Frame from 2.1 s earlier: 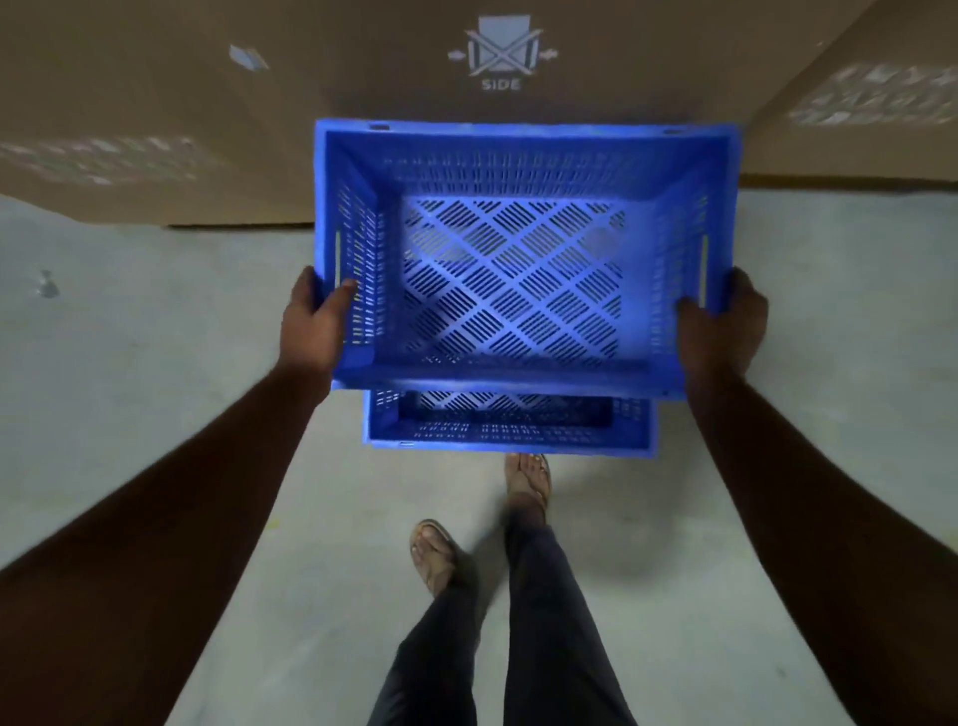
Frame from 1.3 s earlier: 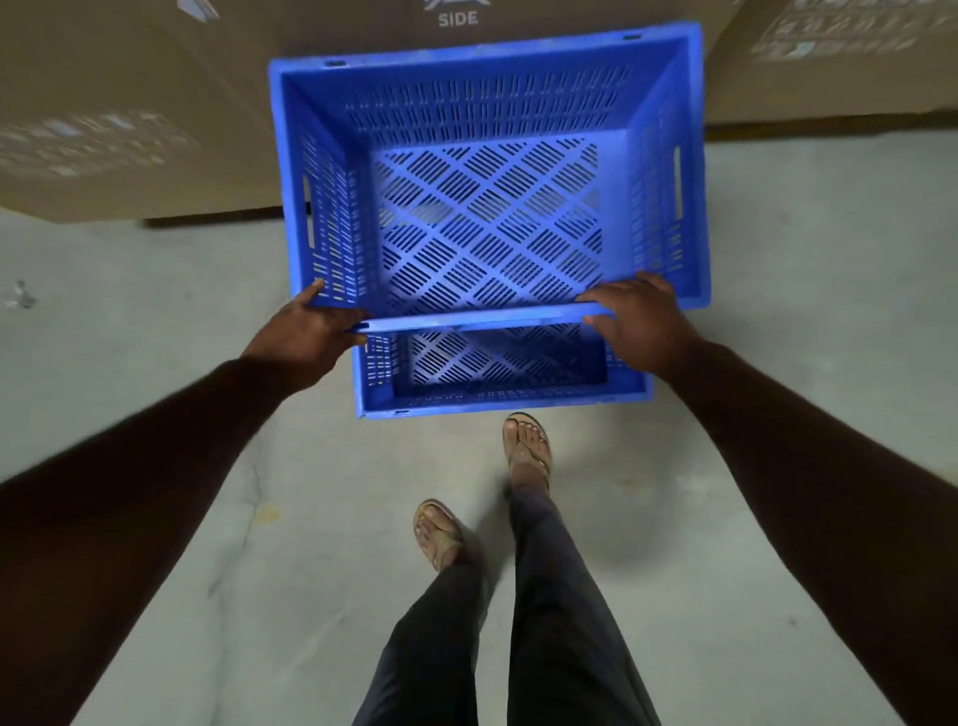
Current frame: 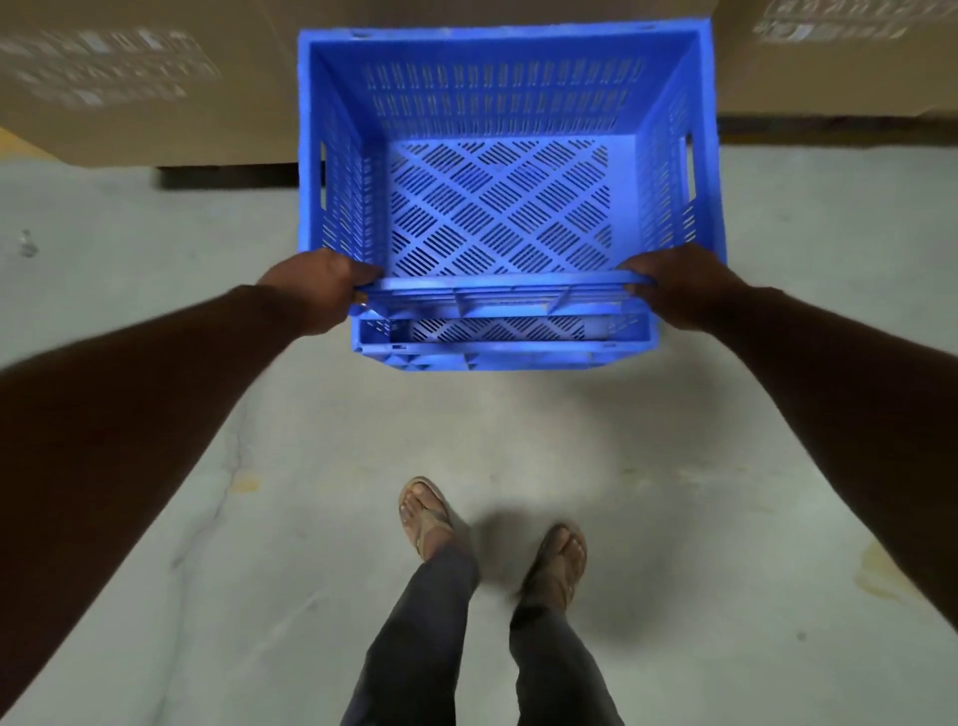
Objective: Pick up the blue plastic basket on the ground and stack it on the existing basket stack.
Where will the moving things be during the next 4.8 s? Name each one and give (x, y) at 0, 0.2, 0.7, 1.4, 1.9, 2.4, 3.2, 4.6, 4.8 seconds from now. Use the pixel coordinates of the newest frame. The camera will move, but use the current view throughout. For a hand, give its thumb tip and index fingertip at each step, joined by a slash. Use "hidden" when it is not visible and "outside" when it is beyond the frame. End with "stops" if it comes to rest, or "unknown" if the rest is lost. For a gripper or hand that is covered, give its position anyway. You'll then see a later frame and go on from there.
blue plastic basket with lattice bottom: (509, 177) (512, 204) (512, 213) (512, 213) (498, 250) stops
left hand: (359, 295)/(376, 274) (359, 323)/(378, 297) (347, 339)/(382, 296) (379, 389)/(367, 295) outside outside outside outside outside
right hand: (628, 284)/(629, 279) (635, 312)/(634, 304) (622, 339)/(622, 320) (609, 369)/(632, 274) (601, 717)/(573, 681) outside unknown

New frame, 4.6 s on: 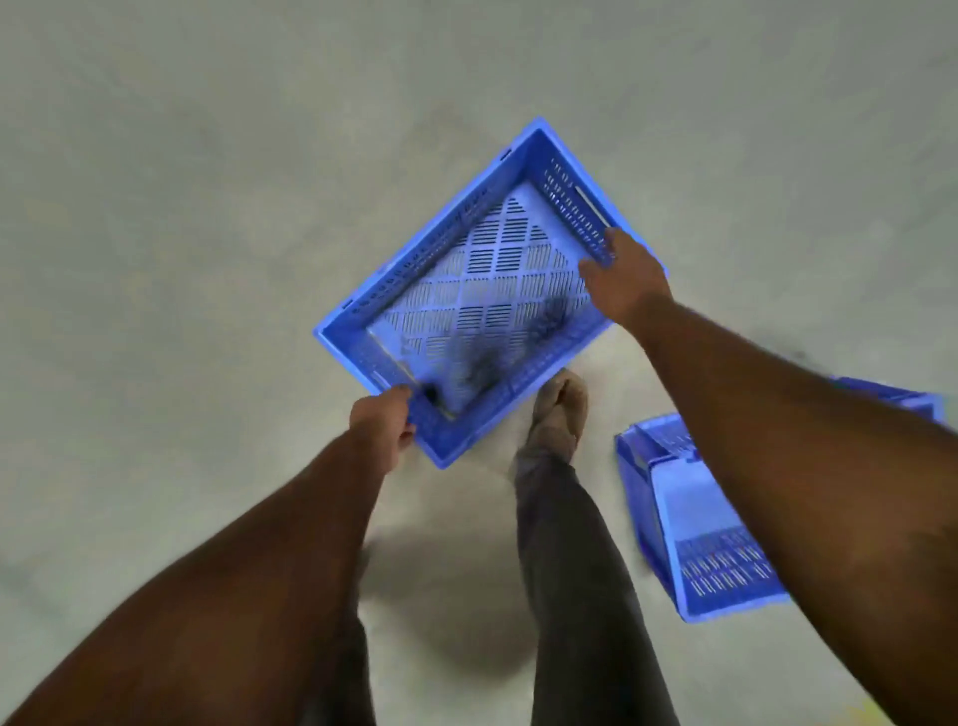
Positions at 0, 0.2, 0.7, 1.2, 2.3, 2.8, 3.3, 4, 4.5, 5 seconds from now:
stained blue basket with lattice bottom: (482, 295) (480, 303) (450, 363) (200, 351) outside outside outside outside outside outside
left hand: (414, 392)/(412, 403) (447, 357)/(439, 379) (295, 461)/(286, 464) outside outside outside outside outside outside outside
right hand: (582, 265)/(598, 249) (576, 257)/(610, 211) (565, 269)/(557, 239) unknown

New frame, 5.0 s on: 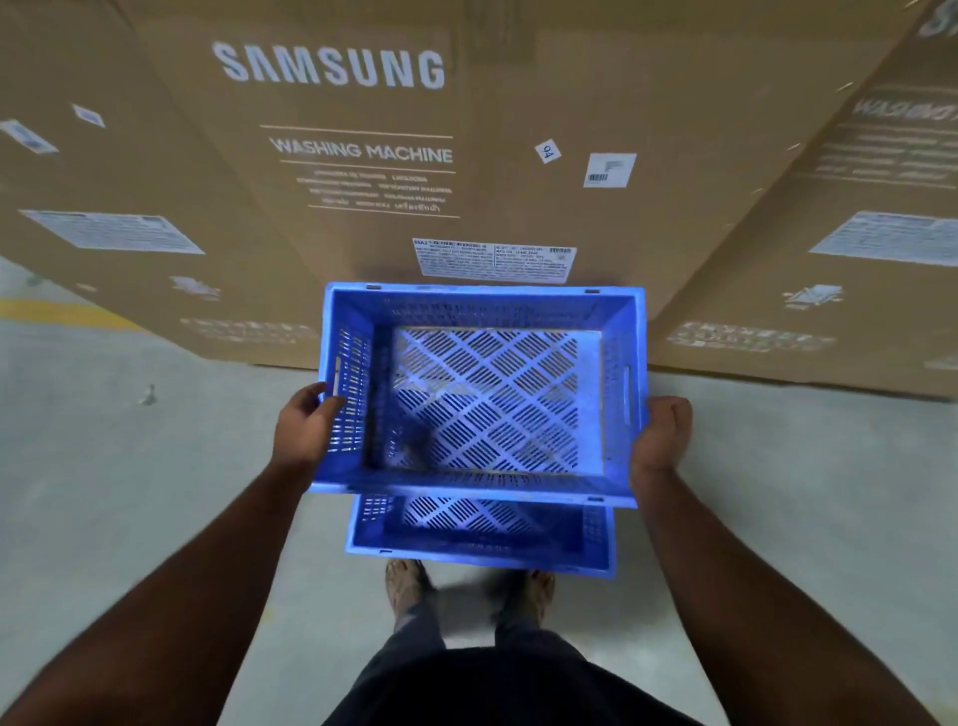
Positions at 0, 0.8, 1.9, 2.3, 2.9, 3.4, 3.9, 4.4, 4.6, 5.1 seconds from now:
stained blue basket with lattice bottom: (484, 394) (484, 386) (481, 450) (484, 469) (479, 474) (479, 471) (480, 473) (482, 464) (484, 464) (487, 481)
left hand: (340, 400)/(334, 390) (350, 446)/(336, 401) (333, 547)/(357, 527) (331, 567)/(356, 545) (374, 589)/(367, 553) (381, 571)/(376, 554) (388, 575)/(330, 498) (392, 569)/(331, 488) (391, 567)/(328, 485) (391, 575)/(366, 536)
right hand: (647, 402)/(650, 407) (577, 477)/(574, 457) (591, 566)/(579, 542) (598, 596)/(579, 580) (559, 597)/(549, 578) (554, 593)/(550, 567) (550, 572)/(633, 530) (536, 579)/(620, 509) (533, 579)/(618, 510) (528, 583)/(561, 521)

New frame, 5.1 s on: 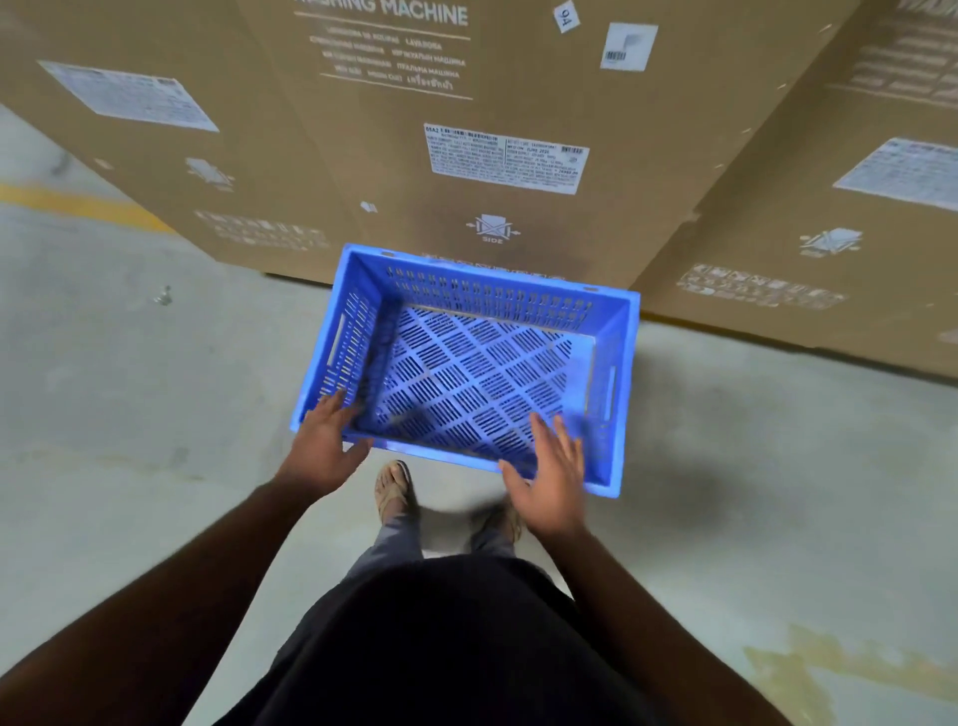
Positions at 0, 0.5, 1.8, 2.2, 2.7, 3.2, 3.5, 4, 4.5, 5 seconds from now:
left hand: (373, 442)/(355, 412) (294, 535)/(289, 501) outside outside outside outside outside outside outside outside
right hand: (500, 464)/(538, 415) (358, 475)/(352, 451) outside outside outside outside outside outside outside outside

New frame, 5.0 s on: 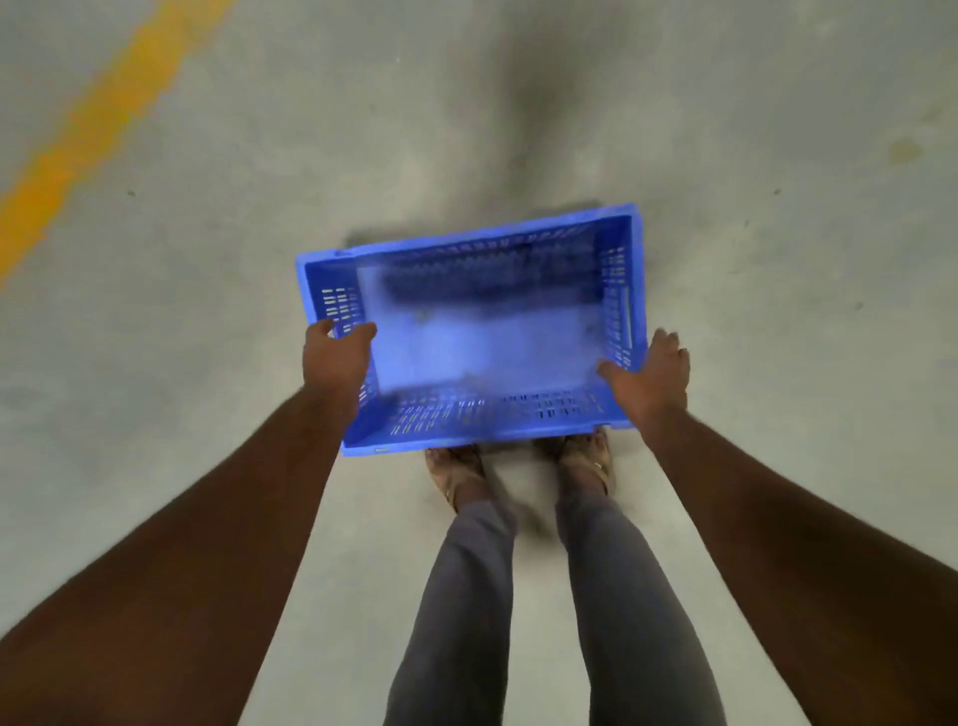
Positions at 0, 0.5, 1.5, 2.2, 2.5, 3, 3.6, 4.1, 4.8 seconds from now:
left hand: (380, 335)/(357, 342) (365, 356)/(347, 365) unknown

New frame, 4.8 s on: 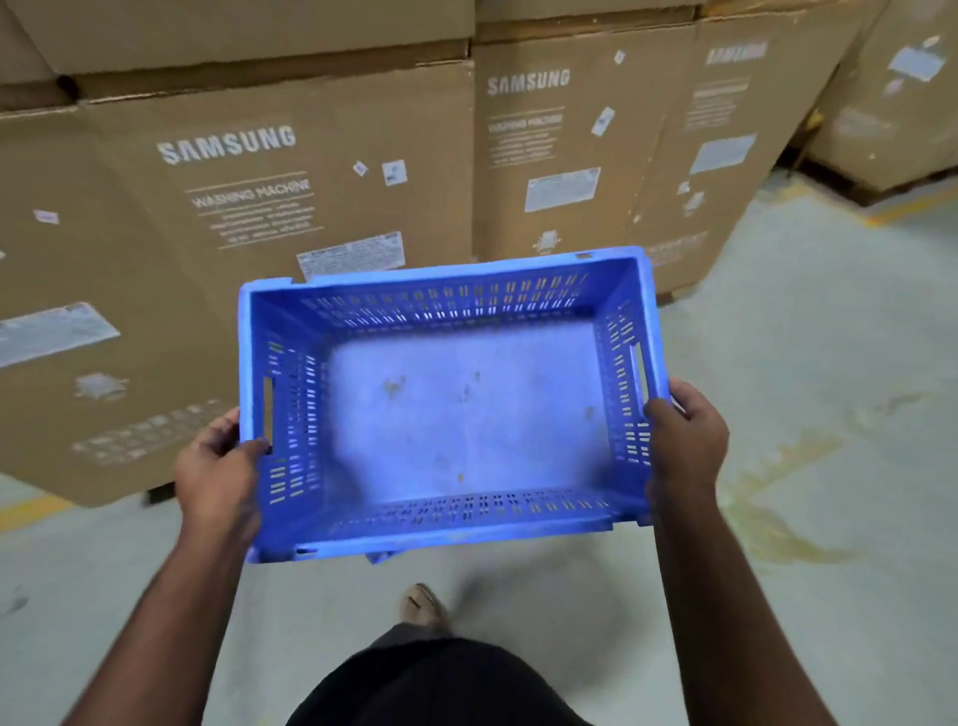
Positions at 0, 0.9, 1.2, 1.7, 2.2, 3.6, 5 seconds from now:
blue plastic basket with solid bottom: (454, 407) (387, 290) (386, 276) (380, 275) (372, 280) (371, 279) (394, 320)
left hand: (268, 450)/(264, 412) (256, 350)/(241, 326) (261, 328)/(257, 301) (256, 312)/(255, 298) (260, 299)/(249, 305) (315, 351)/(310, 343) (332, 400)/(330, 394)
right hand: (651, 412)/(645, 386) (517, 267)/(520, 259) (501, 247)/(503, 238) (472, 239)/(478, 238) (454, 255)/(473, 237) (456, 323)/(458, 306) (467, 350)/(483, 350)

